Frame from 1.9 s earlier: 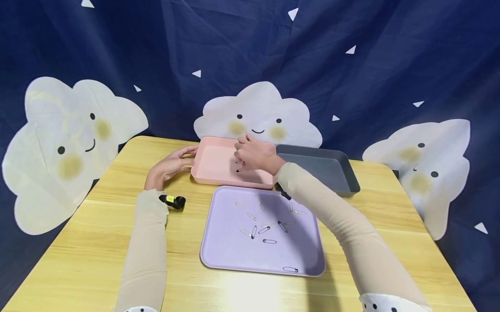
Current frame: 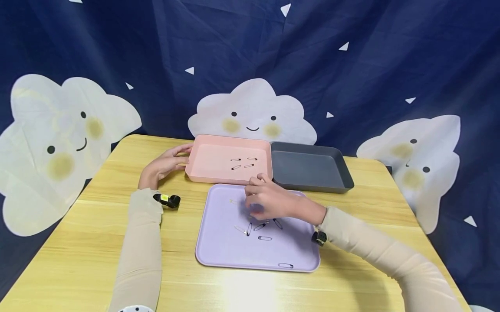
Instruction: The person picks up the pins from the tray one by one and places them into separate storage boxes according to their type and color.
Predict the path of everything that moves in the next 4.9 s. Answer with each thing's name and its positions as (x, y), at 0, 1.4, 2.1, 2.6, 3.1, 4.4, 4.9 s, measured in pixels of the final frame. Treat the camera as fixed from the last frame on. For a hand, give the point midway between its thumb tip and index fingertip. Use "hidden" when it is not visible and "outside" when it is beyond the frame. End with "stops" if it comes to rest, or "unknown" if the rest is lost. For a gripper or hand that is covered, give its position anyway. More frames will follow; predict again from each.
black safety pin: (249, 230) (248, 229) (248, 227) (248, 212) (248, 185) (255, 166) (256, 169)
right hand: (249, 212) (251, 228) (252, 224) (250, 210) (251, 184) (257, 165) (258, 165)

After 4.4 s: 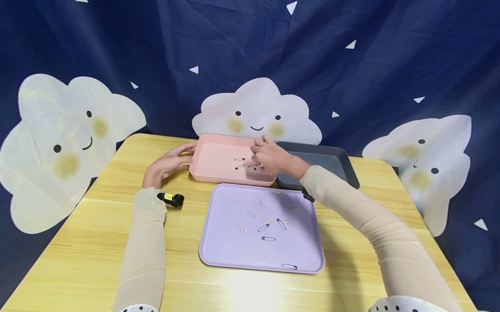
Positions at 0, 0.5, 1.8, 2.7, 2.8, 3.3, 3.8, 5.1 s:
right hand: (261, 165) (262, 165) (261, 168) (273, 190) (275, 196) (280, 221) stops

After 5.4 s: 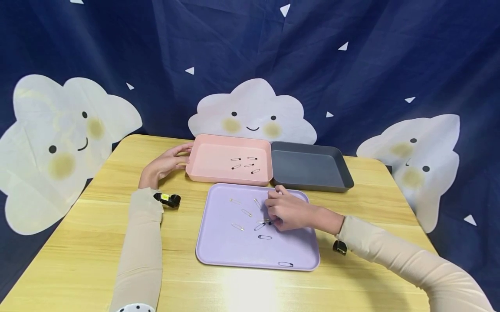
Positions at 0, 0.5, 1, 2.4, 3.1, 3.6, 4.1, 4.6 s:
black safety pin: (273, 222) (272, 212) (263, 189) (222, 156) (218, 156) (219, 165) stops
right hand: (276, 222) (273, 212) (263, 189) (223, 157) (218, 157) (219, 161) (222, 159) (233, 164)

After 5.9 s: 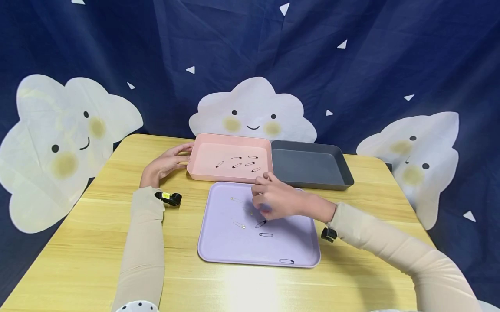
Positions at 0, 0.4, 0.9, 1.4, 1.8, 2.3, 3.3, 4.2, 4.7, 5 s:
black safety pin: (261, 224) (261, 224) (260, 224) (262, 223) (262, 223) (262, 223) (259, 201) (252, 152) (254, 141) (255, 141)
right hand: (260, 211) (262, 223) (262, 225) (262, 224) (262, 224) (261, 224) (256, 203) (254, 151) (257, 141) (259, 140)

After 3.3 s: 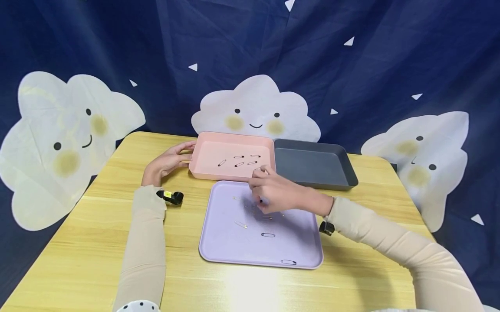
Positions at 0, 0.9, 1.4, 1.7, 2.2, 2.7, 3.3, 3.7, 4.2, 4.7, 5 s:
black safety pin: (262, 201) (255, 151) (257, 140) (258, 140) (259, 145) (260, 147) stops
right hand: (258, 203) (257, 150) (260, 140) (262, 139) (262, 143) (263, 144) (264, 144) (264, 147) (263, 156) (266, 186) (266, 209)

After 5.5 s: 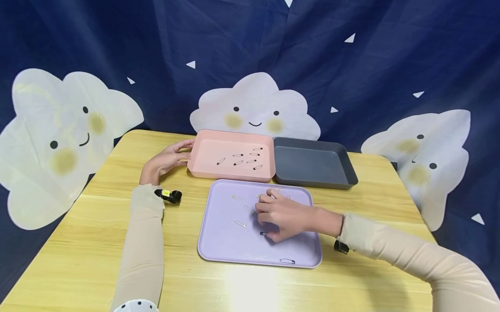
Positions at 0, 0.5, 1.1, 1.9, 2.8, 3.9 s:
black safety pin: (266, 233) (267, 233) (266, 233) (265, 230) (256, 176) (246, 133)
right hand: (266, 232) (267, 234) (267, 231) (267, 230) (258, 177) (247, 132)

